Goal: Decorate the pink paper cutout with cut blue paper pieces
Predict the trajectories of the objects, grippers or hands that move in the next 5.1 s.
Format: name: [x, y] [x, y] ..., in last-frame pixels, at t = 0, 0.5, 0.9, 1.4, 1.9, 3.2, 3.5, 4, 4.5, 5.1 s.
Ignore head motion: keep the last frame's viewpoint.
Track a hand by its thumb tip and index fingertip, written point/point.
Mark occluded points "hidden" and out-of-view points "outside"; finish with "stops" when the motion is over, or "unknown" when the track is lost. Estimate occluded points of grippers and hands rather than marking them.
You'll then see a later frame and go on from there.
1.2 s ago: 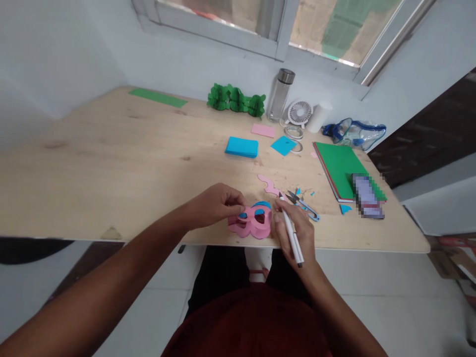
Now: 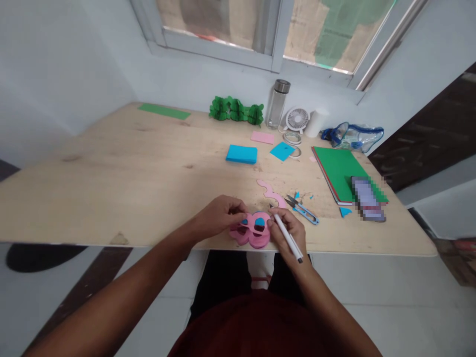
white marker pen: [286, 234] [291, 233] [291, 235] [292, 233] [290, 234] [294, 234] [293, 235] [295, 239] stops
left hand: [248, 218]/[242, 226] [251, 219]/[247, 227] [251, 218]/[258, 220] [252, 219]/[262, 217] [251, 219]/[261, 221] [250, 218]/[259, 221] [249, 218]/[258, 222] [248, 217]/[259, 214] [246, 220]/[258, 215] [246, 221]/[256, 218]

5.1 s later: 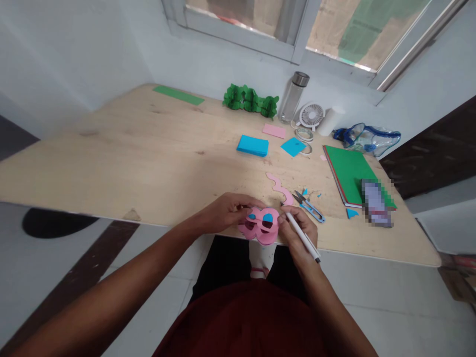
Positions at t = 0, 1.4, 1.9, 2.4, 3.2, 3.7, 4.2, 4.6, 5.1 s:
blue scalloped paper piece: [265, 217] [264, 208] [264, 207] [264, 206] [265, 207] [265, 205] [265, 206] [269, 207] [275, 203]
white marker pen: [301, 235] [295, 232] [297, 226] [295, 231] [295, 230] [295, 229] [293, 229] [305, 224] [314, 221]
left hand: [256, 211]/[266, 210] [251, 203]/[261, 203] [251, 204]/[261, 204] [250, 205]/[260, 206] [251, 207]/[259, 206] [251, 207]/[259, 207] [252, 208]/[261, 205] [250, 210]/[258, 206] [251, 210]/[251, 213]
right hand: [279, 218]/[281, 211] [278, 215]/[278, 206] [280, 211]/[279, 201] [282, 214]/[281, 203] [281, 214]/[278, 204] [278, 213]/[277, 204] [277, 214]/[276, 204] [283, 209]/[286, 200] [293, 205]/[295, 197]

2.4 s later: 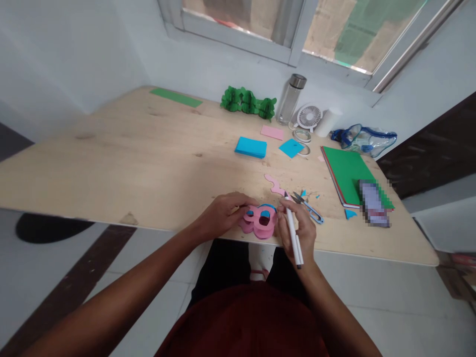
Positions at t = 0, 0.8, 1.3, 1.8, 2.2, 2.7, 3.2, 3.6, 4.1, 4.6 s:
blue scalloped paper piece: [263, 208] [264, 209] [264, 207] [264, 208] [267, 208] [273, 205] [271, 207] [267, 207] [266, 206] [267, 202]
white marker pen: [294, 233] [293, 232] [293, 231] [292, 230] [304, 225] [313, 222] [309, 224] [306, 227] [304, 226] [304, 220]
left hand: [249, 207]/[259, 208] [249, 209]/[257, 208] [249, 210]/[258, 209] [250, 210]/[260, 207] [249, 212]/[256, 208] [249, 213]/[250, 215] [251, 213]/[258, 208] [251, 213]/[260, 205] stops
right hand: [280, 216]/[279, 204] [280, 216]/[277, 205] [277, 215]/[275, 206] [275, 216]/[275, 206] [282, 211]/[284, 202] [291, 206]/[294, 199] [288, 209]/[290, 200] [284, 211]/[286, 202] [283, 210]/[285, 201] [283, 205]/[285, 196]

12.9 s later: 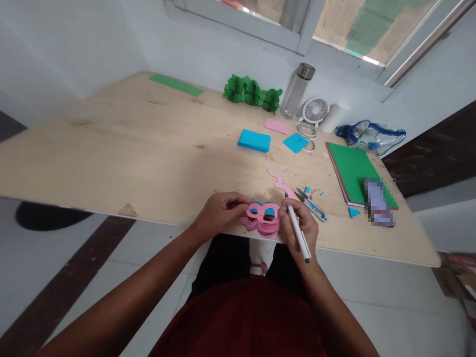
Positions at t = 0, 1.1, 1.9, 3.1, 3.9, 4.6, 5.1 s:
blue scalloped paper piece: [263, 207] [263, 205] [262, 206] [259, 206] [259, 209] [260, 205] [257, 193]
left hand: [254, 207]/[256, 209] [252, 205]/[253, 212] [253, 208]/[252, 212] [252, 209]/[253, 212] [249, 216]/[245, 223] [249, 212]/[235, 216] [245, 202]/[233, 208]

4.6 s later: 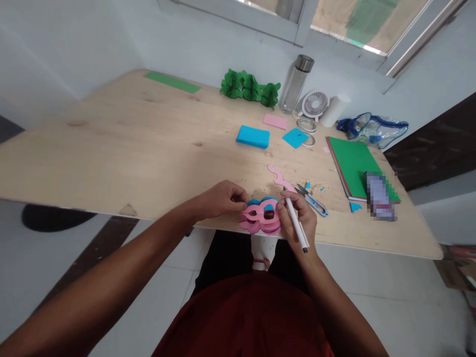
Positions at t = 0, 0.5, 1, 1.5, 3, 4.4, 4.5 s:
pink layered paper cutout: [261, 216] [260, 216] [277, 166] [286, 163] stops
blue scalloped paper piece: [260, 201] [256, 190] [243, 171] [248, 168] [265, 177] [280, 181] [281, 180]
white marker pen: [296, 220] [287, 220] [289, 168] [316, 174] [328, 184] stops
blue-handled thread snips: [313, 201] [313, 201] [313, 201] [313, 201] [315, 199] [284, 219] [282, 220]
left hand: [248, 209]/[235, 213] [244, 199]/[232, 205] [230, 186]/[220, 193] [237, 183]/[230, 191] [255, 192]/[250, 199] [269, 200]/[264, 205] [270, 199]/[266, 205]
right hand: [279, 206]/[280, 197] [279, 207]/[282, 197] [292, 163]/[294, 155] [313, 174]/[313, 164] [311, 202]/[309, 193] [284, 213]/[266, 220] [282, 213]/[266, 222]

